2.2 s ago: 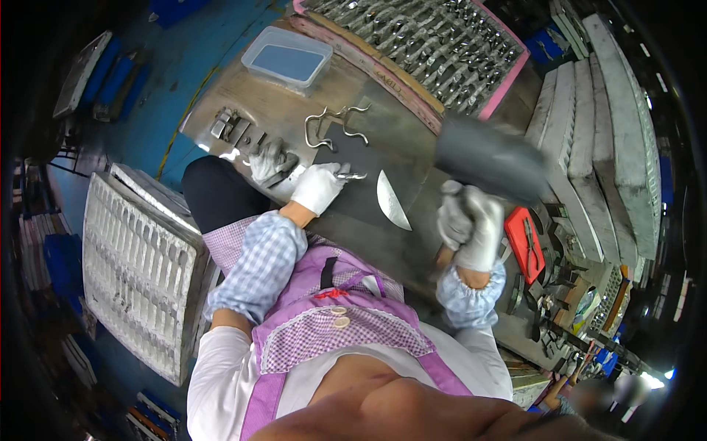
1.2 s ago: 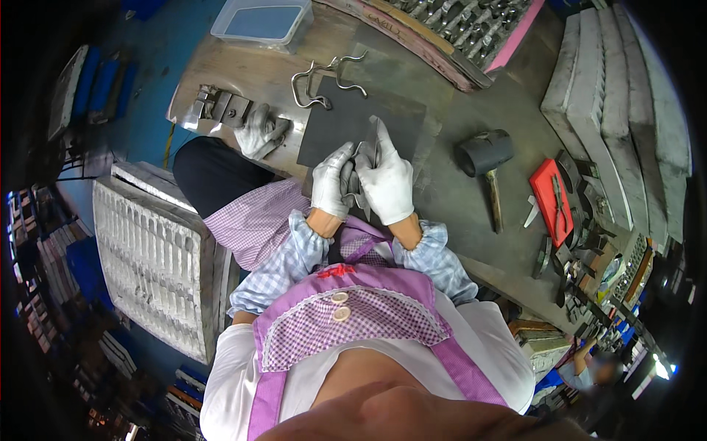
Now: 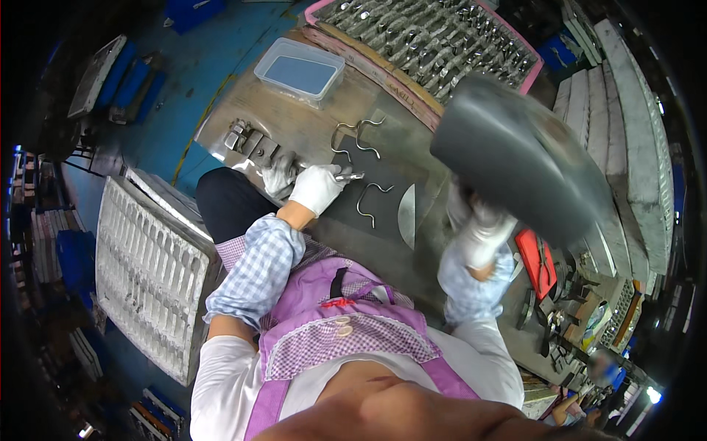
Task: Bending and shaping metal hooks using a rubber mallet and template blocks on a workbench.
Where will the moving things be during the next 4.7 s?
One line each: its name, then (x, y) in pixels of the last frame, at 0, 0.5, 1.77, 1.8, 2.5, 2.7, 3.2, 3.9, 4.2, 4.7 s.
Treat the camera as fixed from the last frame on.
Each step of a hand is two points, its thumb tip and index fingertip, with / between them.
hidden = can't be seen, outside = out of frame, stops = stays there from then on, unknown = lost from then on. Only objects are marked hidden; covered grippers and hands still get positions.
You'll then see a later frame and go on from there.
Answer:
black rubber mallet: (514, 171) (477, 213) (476, 215) (476, 213) (464, 168) (475, 167) (474, 217) stops
half-moon metal template: (407, 216) (409, 205) (412, 217) (412, 217) (412, 217) (412, 217) (412, 217) (389, 216) (390, 223) (410, 219)
bent metal hook: (347, 175) (379, 209) (338, 190) stops
bent metal hook: (336, 140) (336, 140) (335, 138) (334, 139) (348, 154) (354, 157) (387, 205) (375, 232) (377, 229) (374, 193)
left hand: (348, 176)/(336, 180) (369, 183)/(381, 204) (322, 150)/(331, 145) (323, 149)/(331, 145) (346, 152)/(336, 151) (348, 156)/(337, 161) (379, 177)/(394, 193) (370, 203)/(375, 203) (377, 200)/(376, 200) (358, 132)/(364, 127)
right hand: (455, 195)/(443, 182) (415, 219)/(436, 202) (469, 239)/(488, 229) (471, 235)/(488, 227) (455, 186)/(451, 185) (434, 180)/(437, 168) (418, 215)/(450, 196) (384, 214)/(400, 185) (383, 220)/(398, 190) (426, 222)/(448, 202)

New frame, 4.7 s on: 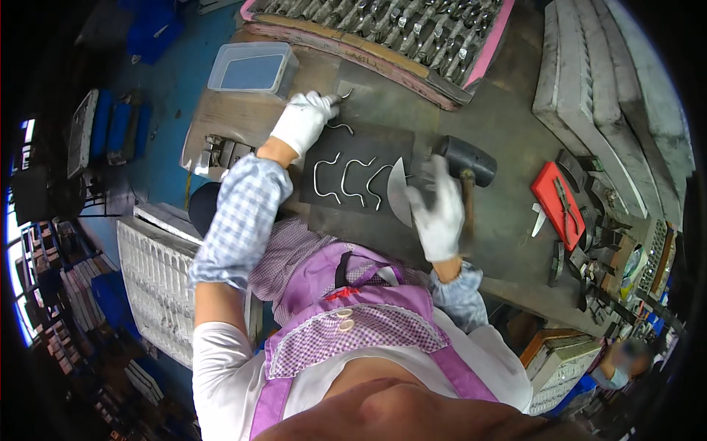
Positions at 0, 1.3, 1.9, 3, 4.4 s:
half-moon metal template: (398, 192) (402, 184) (374, 200) (428, 195) (428, 195)
bent metal hook: (331, 111) (370, 185) (361, 216) hidden hidden
left hand: (328, 111)/(333, 103) (355, 160)/(371, 179) (352, 185)/(359, 185) (200, 291)/(190, 292) (174, 315)/(166, 312)
right hand: (417, 192)/(438, 164) (405, 199)/(421, 176) (362, 202)/(368, 165) (371, 190)/(371, 187) (220, 231)/(210, 241)

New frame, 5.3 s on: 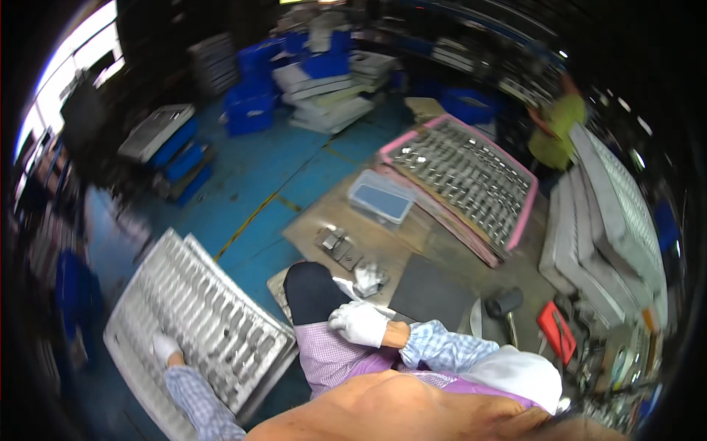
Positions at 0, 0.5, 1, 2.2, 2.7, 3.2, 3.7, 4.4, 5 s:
black rubber mallet: (506, 308) (506, 308) (506, 308) (524, 262) (537, 290) (537, 290) (537, 290) (536, 238) (527, 312)
bent metal hook: hidden hidden hidden (423, 296) (434, 313) (439, 335) (418, 305) (431, 278) (446, 307)
left hand: (164, 333)/(163, 332) (150, 320)/(150, 315) (393, 243)/(402, 234) (439, 291)/(429, 293) (453, 294)/(446, 310) (453, 307)/(455, 311) (431, 280)/(432, 294) (429, 291)/(423, 293) (454, 285)/(452, 308)
right hand: (342, 330)/(336, 329) (403, 331)/(396, 328) (407, 335)/(402, 333) (518, 288)/(507, 297) (512, 330)/(521, 320) (460, 317)/(472, 298) (477, 315)/(484, 300) (503, 289)/(497, 290) (468, 318)/(480, 305)

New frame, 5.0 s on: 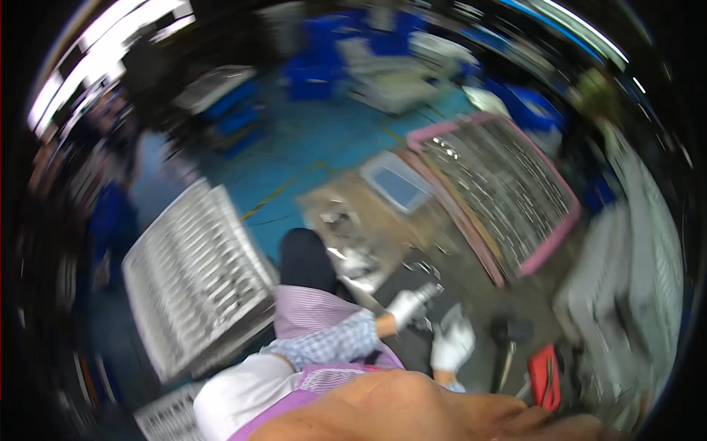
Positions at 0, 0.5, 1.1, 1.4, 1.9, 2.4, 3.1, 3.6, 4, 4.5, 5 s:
black rubber mallet: (510, 336) (510, 336) (510, 336) (510, 336) (508, 336) (433, 282) (499, 331) (499, 331) (499, 331) (501, 333) (467, 320)
half-moon metal template: (451, 319) (448, 314) (428, 307) (449, 320) (446, 323) (442, 323) (437, 322) (422, 313) (419, 310) (437, 317) (437, 317)
bent metal hook: (425, 306) (424, 311) (408, 317) (419, 294) stops
bent metal hook: (409, 262) (409, 262) (409, 262) (409, 262) (413, 264) (405, 266) (422, 310) (405, 319) (400, 319) (401, 265) (405, 275)
left hand: (432, 285)/(427, 310) (427, 292)/(434, 307) (411, 295)/(414, 297) (425, 284)/(424, 277) (404, 266)/(397, 255) (408, 277)/(400, 276) (425, 292)/(432, 303) (408, 299)/(411, 300) (406, 297)/(408, 297) (401, 276)/(393, 277) (406, 274)/(397, 276)
right hand: (445, 325)/(462, 314) (434, 326)/(454, 312) (415, 310)/(431, 288) (454, 331)/(470, 317) (496, 349)/(509, 346) (457, 314)/(463, 299) (431, 323)/(450, 310) (412, 312)/(427, 290) (411, 313)/(425, 293) (492, 342)/(502, 340) (468, 323)/(468, 319)

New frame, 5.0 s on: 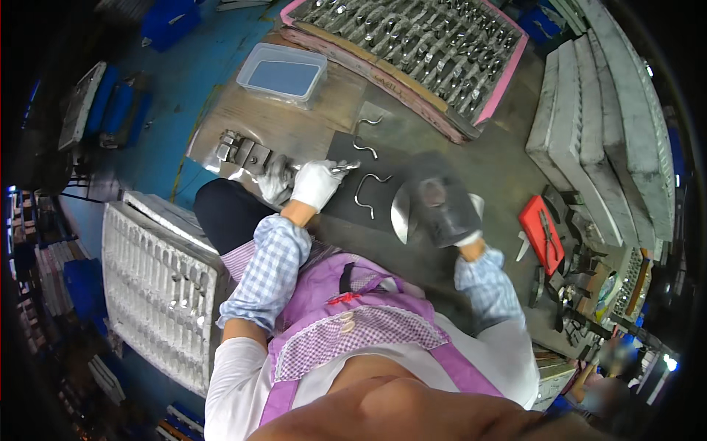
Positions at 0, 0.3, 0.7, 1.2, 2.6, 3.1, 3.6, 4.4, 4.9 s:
black rubber mallet: (440, 203) (472, 192) (472, 192) (472, 192) (388, 130) (484, 197) stops
half-moon metal template: (399, 215) (399, 215) (406, 211) (387, 209) (415, 216) (417, 202) (410, 197) (375, 207) (371, 212)
bent metal hook: (345, 166) (373, 200) (380, 221) (366, 220) (341, 179) stops
bent metal hook: (357, 135) (357, 135) (357, 135) (357, 135) (339, 142) (372, 185) (379, 213) (361, 223) (355, 225)
left hand: (346, 165)/(336, 171) (365, 171)/(377, 190) (375, 191)/(384, 196) (362, 192)/(361, 190) (341, 145)/(336, 145) (367, 162)/(374, 181) (368, 184)/(388, 195) (351, 194)/(358, 195) (350, 198)/(355, 195)
right hand: (443, 202)/(441, 196) (430, 214)/(442, 197) (393, 210)/(415, 179) (379, 211)/(394, 181) (401, 167)/(407, 163) (416, 214)/(434, 196) (397, 210)/(417, 183) (365, 211)/(377, 174) (362, 214)/(371, 177)

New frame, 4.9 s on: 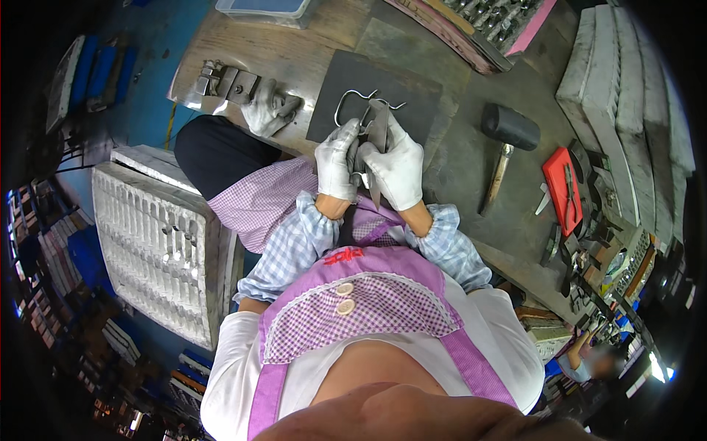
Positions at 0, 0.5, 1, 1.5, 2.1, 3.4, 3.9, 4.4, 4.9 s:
half-moon metal template: (378, 143) (411, 133) (411, 141) stops
bent metal hook: (359, 159) (325, 102) (336, 90) (353, 87) hidden hidden hidden hidden hidden
left hand: (352, 126)/(358, 123) (335, 94)/(328, 89) (348, 93)/(347, 82) (352, 88)/(351, 77) (376, 99)/(381, 92) (146, 252)/(130, 245) (153, 218)/(151, 217) (159, 209)/(147, 215) (155, 245)/(135, 247)
right hand: (368, 146)/(378, 101) (413, 141)/(432, 113) (432, 149)/(432, 134) stops

